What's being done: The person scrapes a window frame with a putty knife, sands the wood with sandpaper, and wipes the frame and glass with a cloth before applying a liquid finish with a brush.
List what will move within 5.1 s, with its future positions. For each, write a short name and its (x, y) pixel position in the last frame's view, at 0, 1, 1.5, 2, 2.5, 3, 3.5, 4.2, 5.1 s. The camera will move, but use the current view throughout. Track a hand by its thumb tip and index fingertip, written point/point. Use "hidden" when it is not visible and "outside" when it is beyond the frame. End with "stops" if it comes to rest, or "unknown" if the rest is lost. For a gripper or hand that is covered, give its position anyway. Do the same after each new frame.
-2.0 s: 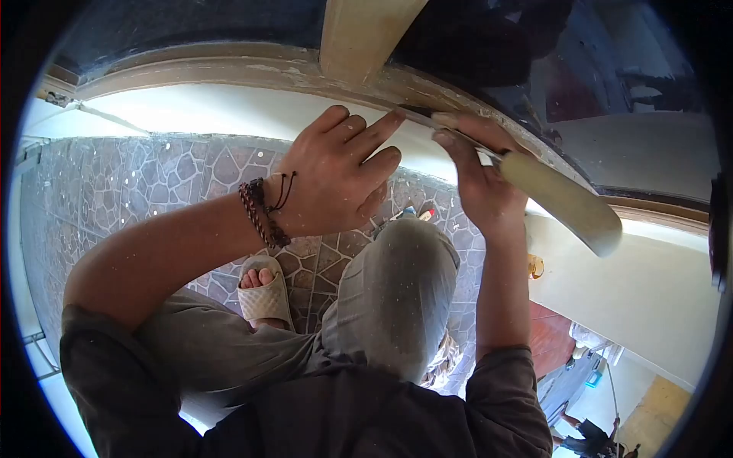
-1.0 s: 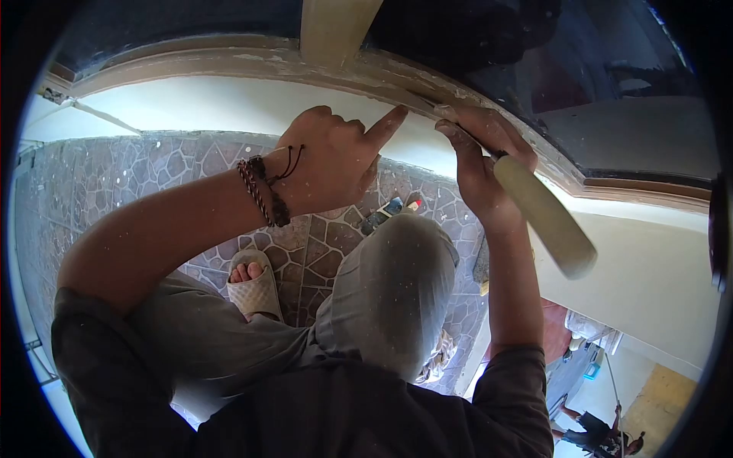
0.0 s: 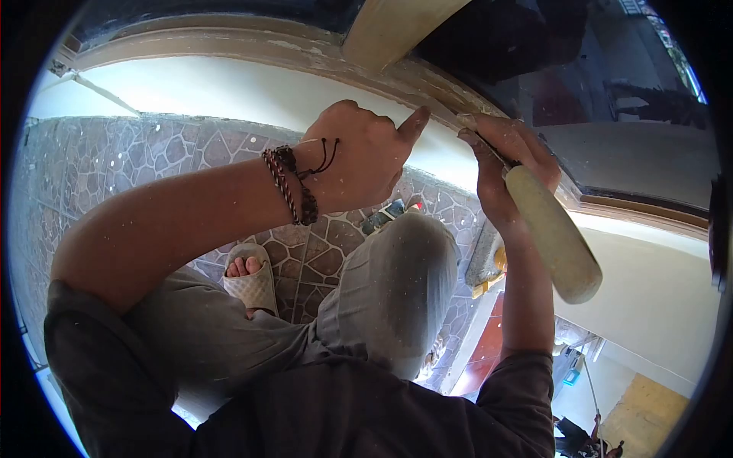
putty knife with cream handle: (507, 169) (506, 201) (487, 214) (531, 189) (554, 203) (551, 222) (573, 241) (592, 229) (550, 204)
left hand: (388, 161)/(418, 108) (378, 167)/(415, 108) (369, 172)/(387, 129) (380, 173)/(416, 120) (374, 169)/(401, 125) (368, 137)/(436, 110) (430, 148)/(493, 140) (440, 152)/(502, 150) (385, 141)/(449, 115)
right hand: (469, 140)/(470, 122) (467, 156)/(473, 140) (437, 183)/(450, 137) (479, 146)/(485, 133) (483, 158)/(492, 141) (515, 184)/(523, 178) (557, 221)/(559, 218) (565, 201)/(572, 201) (527, 182)/(537, 182)

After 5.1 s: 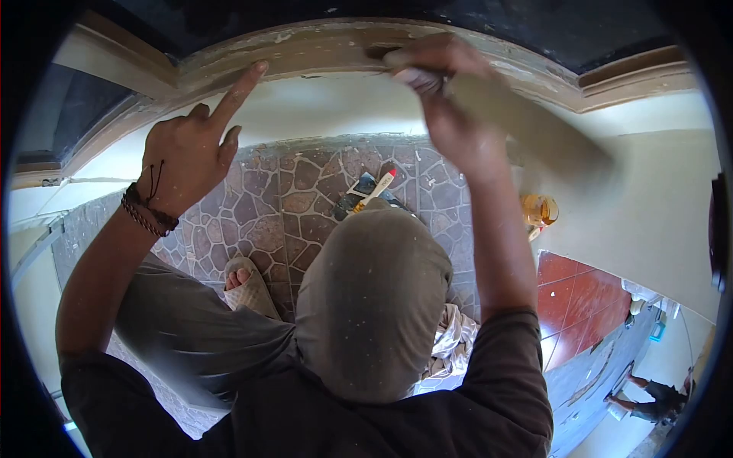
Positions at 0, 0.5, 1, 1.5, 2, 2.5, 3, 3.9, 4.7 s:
putty knife with cream handle: (458, 87) (554, 173) (450, 164) (518, 238) (474, 251) (452, 231) (457, 255) stops
dark stained sandpaper sheet with tan back: (373, 199) (373, 199) (373, 199) (373, 199) (373, 199) (373, 199) (373, 199) (378, 219) (284, 206)
left hand: (224, 133)/(255, 72) (360, 73)/(419, 56) (231, 131)/(261, 84) (295, 95)/(348, 77) (332, 98)/(382, 79) (178, 138)/(204, 107) (216, 120)/(234, 77) (191, 155)/(197, 123) (157, 146)/(140, 116)
right hand: (411, 77)/(417, 66) (532, 130)/(547, 120) (441, 109)/(466, 118) (513, 199)/(527, 192) (458, 234)/(461, 229) (454, 241)/(447, 239) (409, 172)/(410, 165) (379, 232)/(411, 203) (316, 248)/(318, 192)

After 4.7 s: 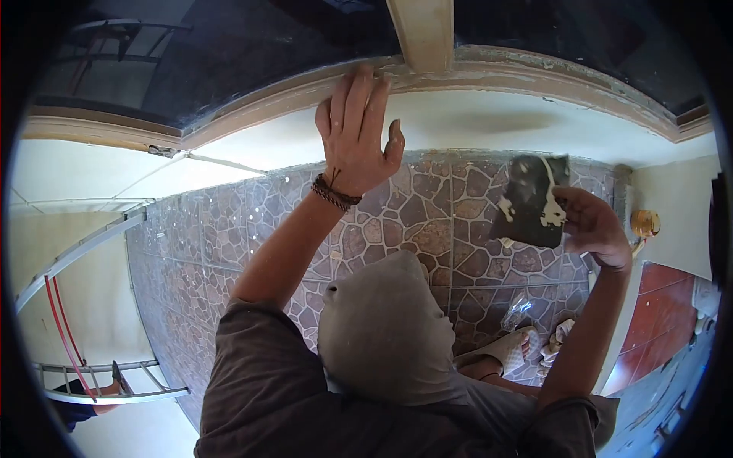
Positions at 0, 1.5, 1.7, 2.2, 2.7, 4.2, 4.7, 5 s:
paintbrush with red-tipped handle: hidden (684, 185) (696, 131) hidden (656, 147) (503, 77) (541, 48) (548, 42)
dark stained sandpaper sheet with tan back: (533, 202) (529, 281) stops
left hand: (396, 121)/(389, 81) (610, 172)/(613, 135) (586, 222)/(580, 180) (594, 215)/(583, 169) (591, 194)/(578, 152) (522, 277)/(510, 262) (526, 281)/(512, 271) (541, 297)/(520, 268)
right hand: (567, 236)/(554, 193) (676, 178)/(676, 170) (693, 127)/(693, 126) (689, 126)/(689, 119) (663, 153)/(665, 150) (498, 62)/(495, 45) (515, 38)/(517, 33) (507, 40)/(506, 35)

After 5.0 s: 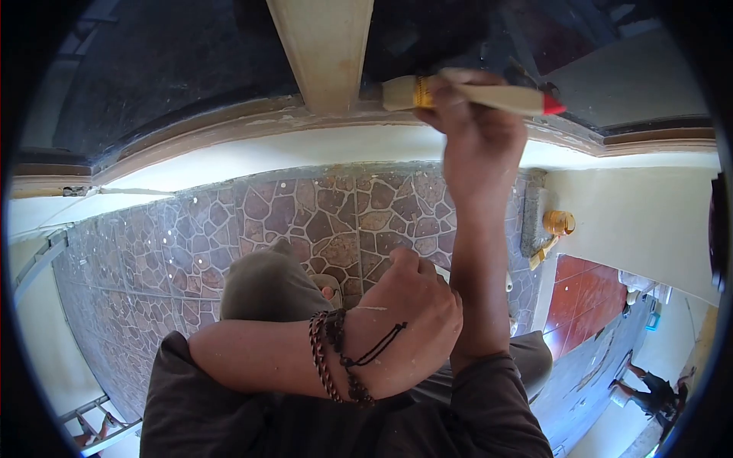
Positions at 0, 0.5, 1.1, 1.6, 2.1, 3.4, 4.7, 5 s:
paintbrush with red-tipped handle: (470, 96) (544, 167) (421, 208) (372, 245) stops
dark stained sandpaper sheet with tan back: (441, 274) (441, 274) (441, 274) (441, 274) (452, 277) (584, 261) (591, 285) (586, 300)
left hand: (441, 332)/(419, 308) (419, 338)/(405, 325) (446, 323)/(460, 298) (492, 181)/(523, 162) (462, 256)/(477, 237) (530, 287)/(568, 225) (540, 238)/(578, 235) (568, 254)/(584, 237)
right hand: (422, 91)/(422, 86) (497, 148)/(501, 136) (426, 211)/(426, 200) (419, 268)/(430, 261) (482, 269)/(488, 267) (559, 275)/(581, 248) (563, 269)/(587, 263) (567, 277)/(586, 263)

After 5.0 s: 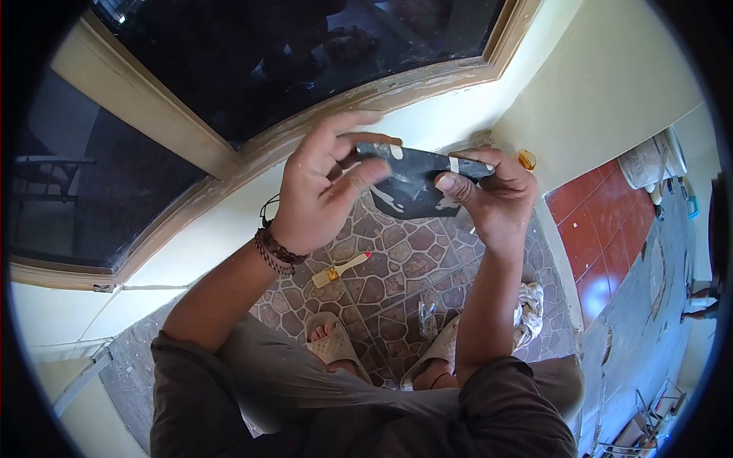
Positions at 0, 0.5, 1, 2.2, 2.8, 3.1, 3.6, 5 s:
putty knife with cream handle: (486, 236) (486, 236) (486, 236) (486, 236) (486, 236) (486, 236) (486, 236) (510, 203)
dark stained sandpaper sheet with tan back: (421, 180) (393, 176) (369, 175) (347, 156) (340, 203) (333, 214) (380, 231) (428, 224)
left hand: (387, 158)/(386, 134) (371, 152)/(364, 152) (349, 152)/(337, 155) (319, 166)/(318, 122) (333, 175)/(329, 173) (328, 169)/(332, 168) (380, 193)/(382, 186) (408, 199)/(414, 197)
right hand: (436, 183)/(451, 157) (420, 179)/(429, 166) (378, 177)/(388, 148) (341, 201)/(348, 142) (330, 179)/(338, 172) (333, 172)/(342, 165) (479, 250)/(482, 229) (509, 204)/(480, 194)

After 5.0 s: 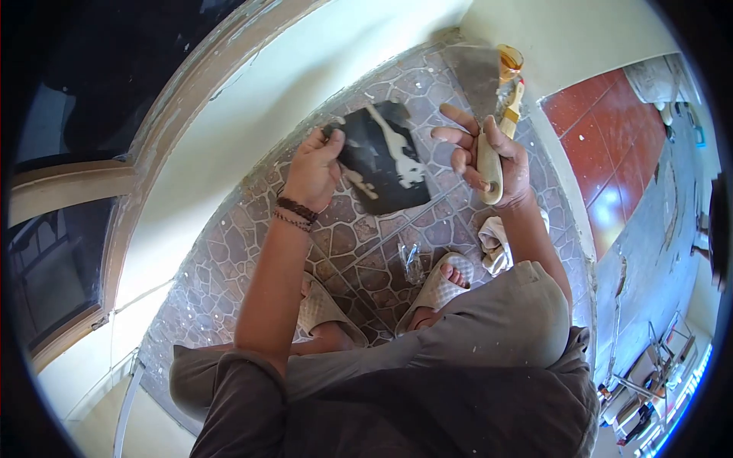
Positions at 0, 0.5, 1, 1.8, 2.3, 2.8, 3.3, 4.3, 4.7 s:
putty knife with cream handle: (486, 120) (568, 281) (528, 193) (426, 139) (430, 141) (427, 165) (407, 163) (431, 182) (654, 261)
dark stained sandpaper sheet with tan back: (380, 158) (343, 183) (351, 190) (363, 206) (346, 159) (335, 146) (358, 156) (363, 174) (338, 180)
left hand: (343, 133)/(351, 128) (346, 136)/(379, 141) (353, 143)/(399, 146) (332, 143)/(371, 154) (316, 125)/(322, 122) (303, 116)/(309, 111) (331, 129)/(335, 119) (345, 139)/(339, 120) (329, 146)/(325, 139)
right hand: (486, 122)/(441, 109) (488, 145)/(435, 104) (464, 149)/(428, 101) (404, 183)/(412, 172) (448, 151)/(443, 170) (443, 165)/(441, 188) (415, 155)/(410, 164) (404, 157)/(410, 161) (485, 124)/(480, 145)

